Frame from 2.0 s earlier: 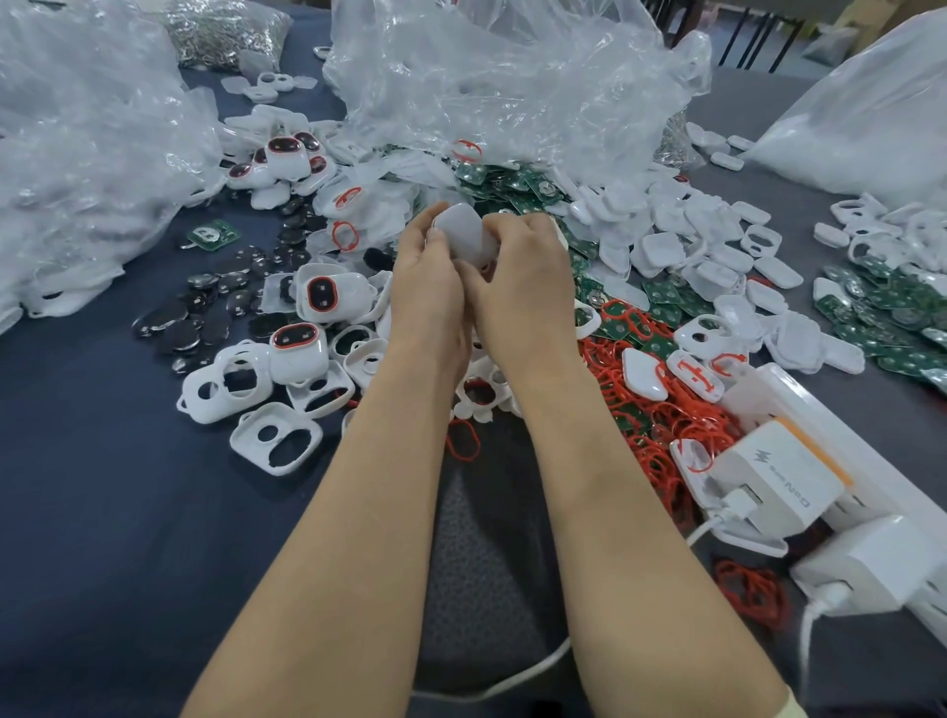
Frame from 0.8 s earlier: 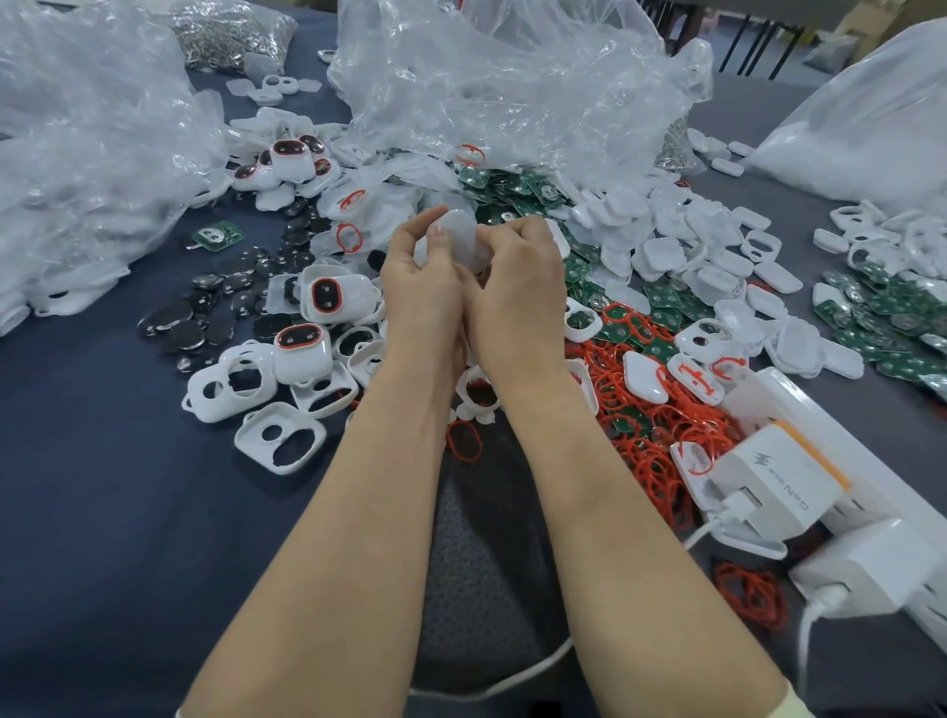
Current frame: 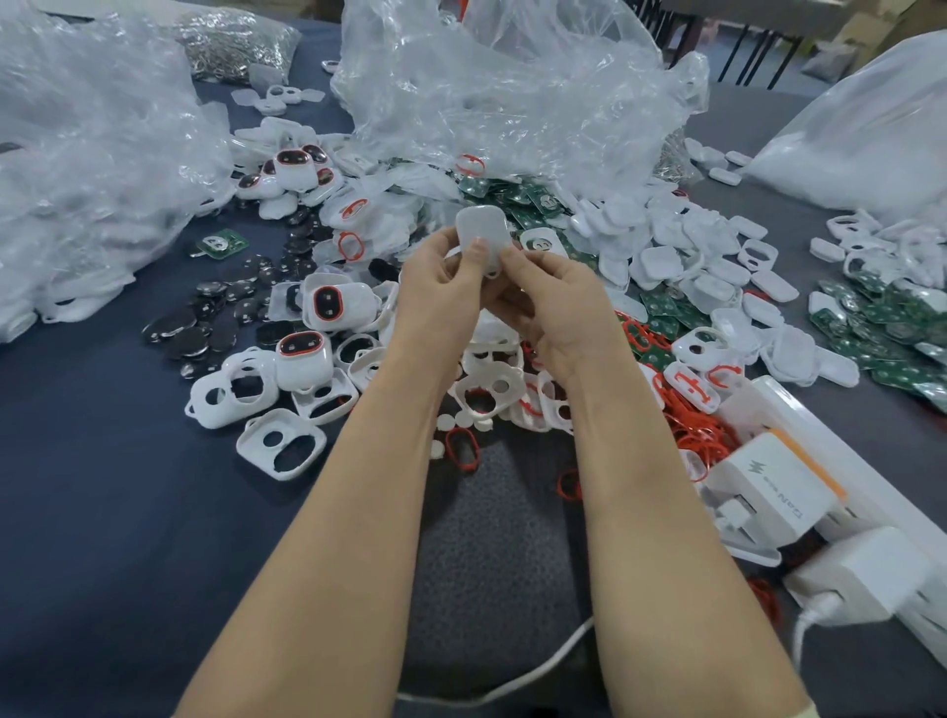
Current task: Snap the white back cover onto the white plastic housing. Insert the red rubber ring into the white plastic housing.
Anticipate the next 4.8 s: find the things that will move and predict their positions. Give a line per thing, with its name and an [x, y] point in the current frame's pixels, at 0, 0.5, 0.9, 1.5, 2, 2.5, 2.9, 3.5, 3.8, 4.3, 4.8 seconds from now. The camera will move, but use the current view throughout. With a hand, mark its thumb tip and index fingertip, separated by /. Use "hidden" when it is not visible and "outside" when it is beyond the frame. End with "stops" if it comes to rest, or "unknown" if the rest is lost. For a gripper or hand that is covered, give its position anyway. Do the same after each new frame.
assembled white housing with back cover: [482, 237] [499, 240] [511, 266] [491, 249] [493, 244] [493, 245] [489, 250] [308, 152] outside outside outside
left hand: [479, 244]/[487, 234] [489, 254]/[484, 261] [479, 273]/[509, 252] [480, 245]/[478, 240] [487, 247]/[480, 250] [479, 248]/[480, 245] [475, 250]/[472, 243] [266, 145]/[270, 142] outside [59, 147]/[37, 111] [209, 209]/[200, 181]
right hand: [501, 253]/[489, 259] [503, 252]/[489, 255] [525, 233]/[517, 264] [498, 255]/[495, 249] [501, 261]/[497, 241] [498, 259]/[494, 250] [491, 263]/[489, 250] [304, 157]/[296, 154] outside/[2, 109] [258, 132]/[227, 117] [326, 227]/[324, 211]

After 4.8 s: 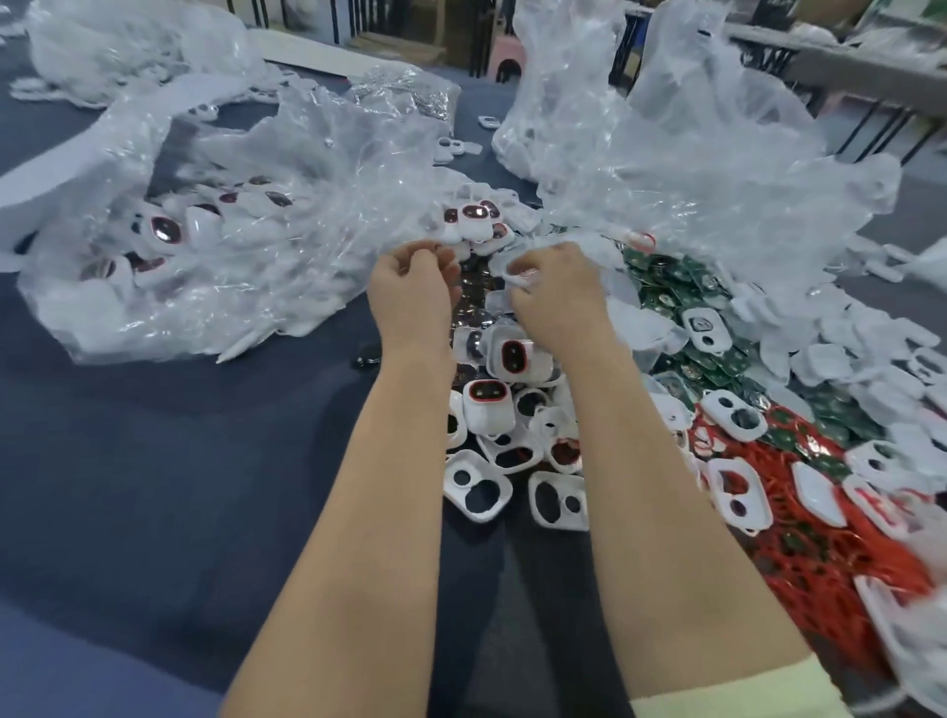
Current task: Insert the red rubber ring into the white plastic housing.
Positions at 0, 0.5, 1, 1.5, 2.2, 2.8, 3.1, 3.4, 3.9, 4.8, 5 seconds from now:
white plastic housing: hidden [502, 303] [514, 302] [619, 284] [672, 315] [677, 322] [688, 329] [688, 328] [690, 336] [692, 329] [691, 325]
left hand: [428, 263]/[434, 242] [412, 271]/[423, 265] [435, 264]/[444, 258] [612, 249]/[615, 295] [657, 318]/[667, 317] [668, 324]/[685, 328] [673, 326]/[689, 332] [673, 325]/[677, 326] [704, 341]/[698, 339] [700, 337]/[704, 337] [692, 334]/[699, 331]
right hand: [507, 286]/[502, 269] [505, 301]/[505, 294] [534, 283]/[531, 281] [634, 276]/[641, 276] [715, 418]/[697, 406] [714, 340]/[699, 323] [723, 335]/[713, 325] [720, 336]/[710, 328] [721, 344]/[711, 336] [718, 335]/[712, 330] [712, 330]/[685, 333]

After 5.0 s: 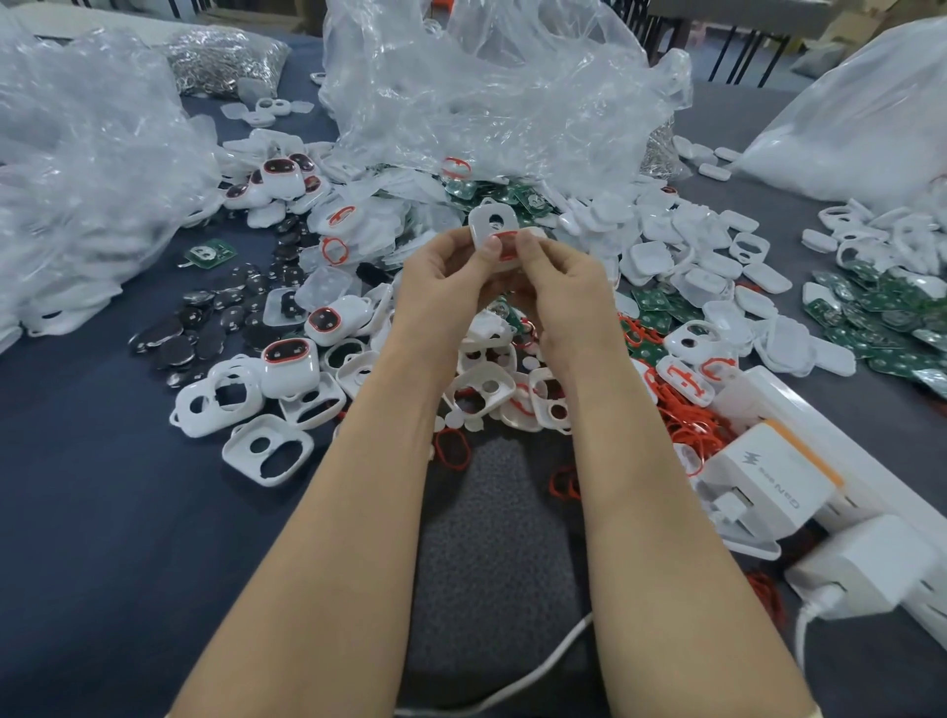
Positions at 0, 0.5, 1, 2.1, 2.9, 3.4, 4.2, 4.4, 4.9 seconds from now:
white plastic housing: [496, 237] [494, 239] [485, 236] [425, 225] [421, 223] [409, 224] [362, 212] [303, 179] [141, 150]
red rubber ring: [505, 244] [500, 250] [494, 247] [437, 235] [432, 234] [419, 235] [376, 222] [319, 191] [166, 165]
left hand: [496, 246]/[502, 241] [478, 249]/[497, 251] [473, 244]/[493, 241] [419, 217]/[434, 226] [410, 220]/[431, 225] [398, 224]/[410, 227] [359, 210]/[365, 213] [306, 184]/[313, 189] [147, 164]/[152, 166]
right hand: [518, 238]/[494, 247] [512, 244]/[491, 250] [519, 235]/[487, 249] [521, 304]/[510, 284] [553, 286]/[531, 258] [513, 305]/[511, 283] [474, 298]/[480, 274] [451, 244]/[457, 209] [278, 315]/[262, 329]

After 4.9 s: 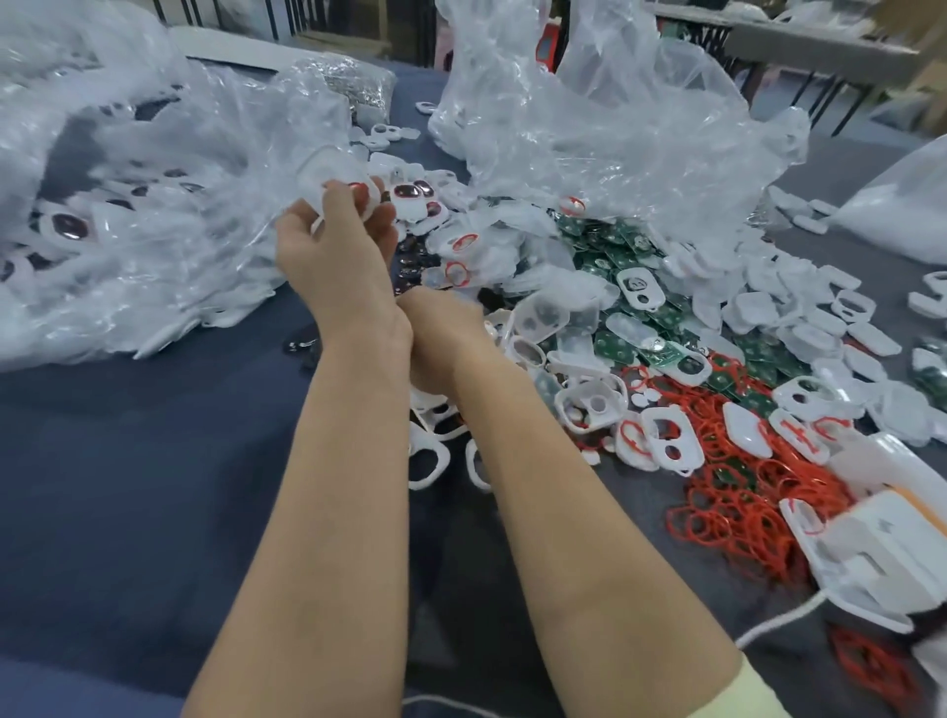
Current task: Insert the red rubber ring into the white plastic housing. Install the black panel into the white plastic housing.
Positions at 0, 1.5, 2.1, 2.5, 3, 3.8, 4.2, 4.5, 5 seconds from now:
white plastic housing: [339, 182] [630, 268] [629, 273] [615, 277] [619, 282] [615, 281] [612, 288] [619, 298] [619, 301]
red rubber ring: [355, 195] hidden hidden hidden hidden [620, 266] [614, 274] [617, 279] [621, 287]
left hand: [342, 194]/[343, 195] [607, 279]/[629, 270] [616, 284]/[622, 273] [600, 279]/[610, 281] [596, 299]/[607, 287] [564, 289]/[565, 252] [598, 269]/[603, 266] [610, 280]/[616, 276] [608, 283]/[615, 278]
right hand: [411, 331]/[396, 343] [637, 276]/[651, 274] [632, 276]/[636, 283] [617, 290]/[627, 284] [620, 294]/[636, 290] [626, 286]/[637, 261] [622, 280]/[622, 269] [622, 285]/[627, 283] [654, 261]/[623, 280]

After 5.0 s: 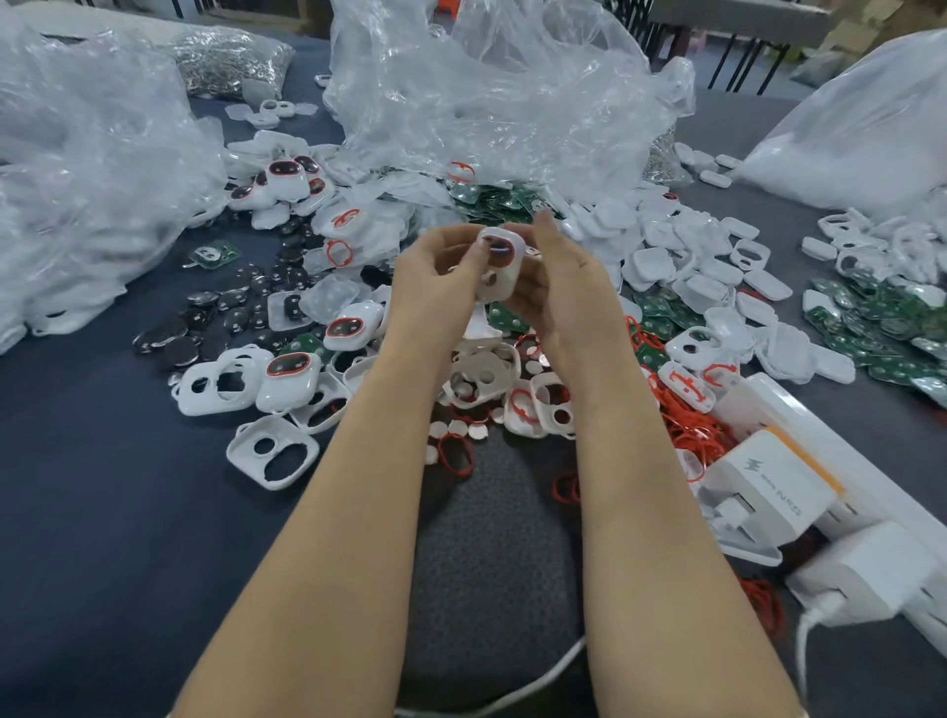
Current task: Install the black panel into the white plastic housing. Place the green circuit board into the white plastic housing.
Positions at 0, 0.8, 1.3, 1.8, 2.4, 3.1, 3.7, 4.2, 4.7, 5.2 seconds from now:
white plastic housing: [499, 264] [510, 258] [508, 258] [517, 246] [503, 246] [506, 256] [475, 261] [476, 265] [474, 262] [477, 255]
red rubber ring: [499, 249] [508, 242] [509, 241] [517, 225] hidden hidden hidden hidden hidden hidden
black oval panel: [499, 249] [508, 242] [509, 241] [517, 225] [511, 237] [506, 249] [470, 252] [473, 257] [470, 254] [474, 246]
small white round button: hidden hidden hidden hidden hidden hidden [523, 353] [516, 258] [521, 255] [517, 249]
left hand: [486, 245]/[490, 239] [495, 245]/[490, 248] [495, 247]/[489, 241] [500, 226]/[513, 217] [503, 233]/[516, 243] [498, 263]/[505, 245] [465, 263]/[470, 252] [468, 258]/[468, 239] [471, 269]/[459, 245] [478, 261]/[465, 246]
right hand: [526, 218]/[495, 240] [533, 244]/[521, 243] [510, 248]/[516, 239] [532, 224]/[509, 227] [500, 239]/[498, 247] [515, 246]/[520, 249] [529, 354]/[540, 350] [519, 246]/[517, 246] [528, 255]/[532, 244] [519, 249]/[520, 243]

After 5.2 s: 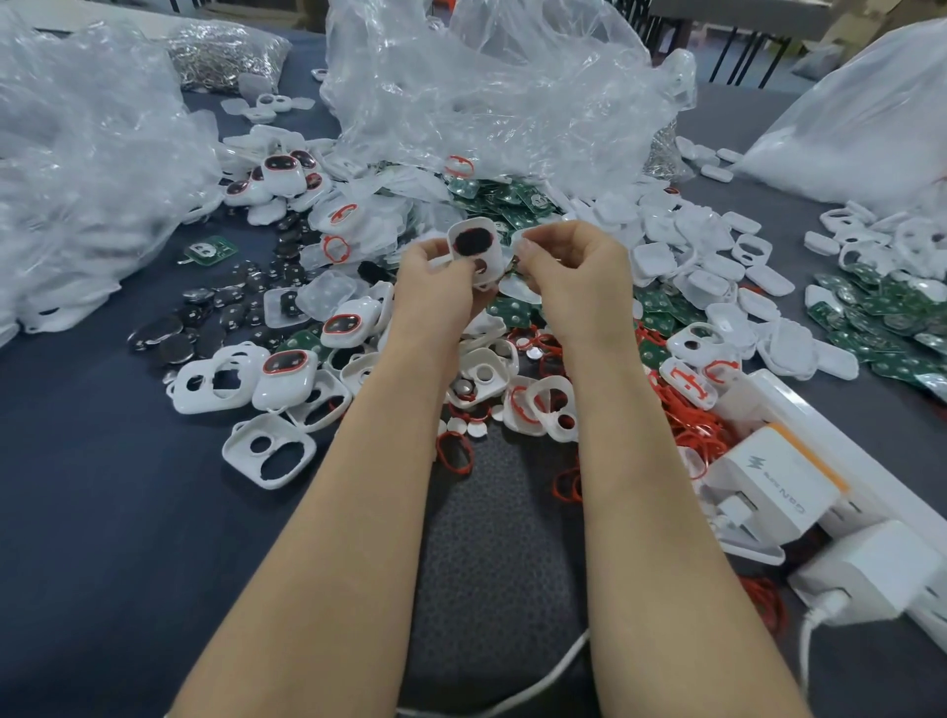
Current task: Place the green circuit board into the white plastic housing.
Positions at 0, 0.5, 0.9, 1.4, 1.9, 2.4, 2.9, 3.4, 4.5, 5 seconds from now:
white plastic housing: [476, 250] [474, 241] [479, 242] [485, 241] [500, 242] [505, 247] [501, 247] [501, 243] [486, 256] hidden
black oval panel: [473, 241] [473, 234] [478, 235] [480, 233] [498, 233] [507, 239] [501, 238] [501, 234] [484, 248] hidden
small white round button: [518, 244] [481, 259] hidden hidden hidden hidden hidden hidden hidden hidden
translucent plastic insert: [326, 293] [326, 293] [326, 293] [326, 293] [326, 293] [326, 293] [326, 293] [326, 293] hidden [313, 231]
left hand: [478, 256]/[464, 242] [459, 253]/[462, 237] [458, 247]/[465, 238] [458, 244]/[470, 235] [471, 240]/[487, 232] [497, 266]/[505, 255] [496, 264]/[494, 254] [490, 259]/[492, 252] [472, 269]/[467, 257] unknown
right hand: [520, 244]/[520, 238] [485, 250]/[484, 250] [488, 250]/[491, 250] [490, 248]/[513, 239] [497, 259]/[505, 251] [499, 261]/[508, 254] [497, 262]/[496, 251] [497, 258]/[496, 248] unknown

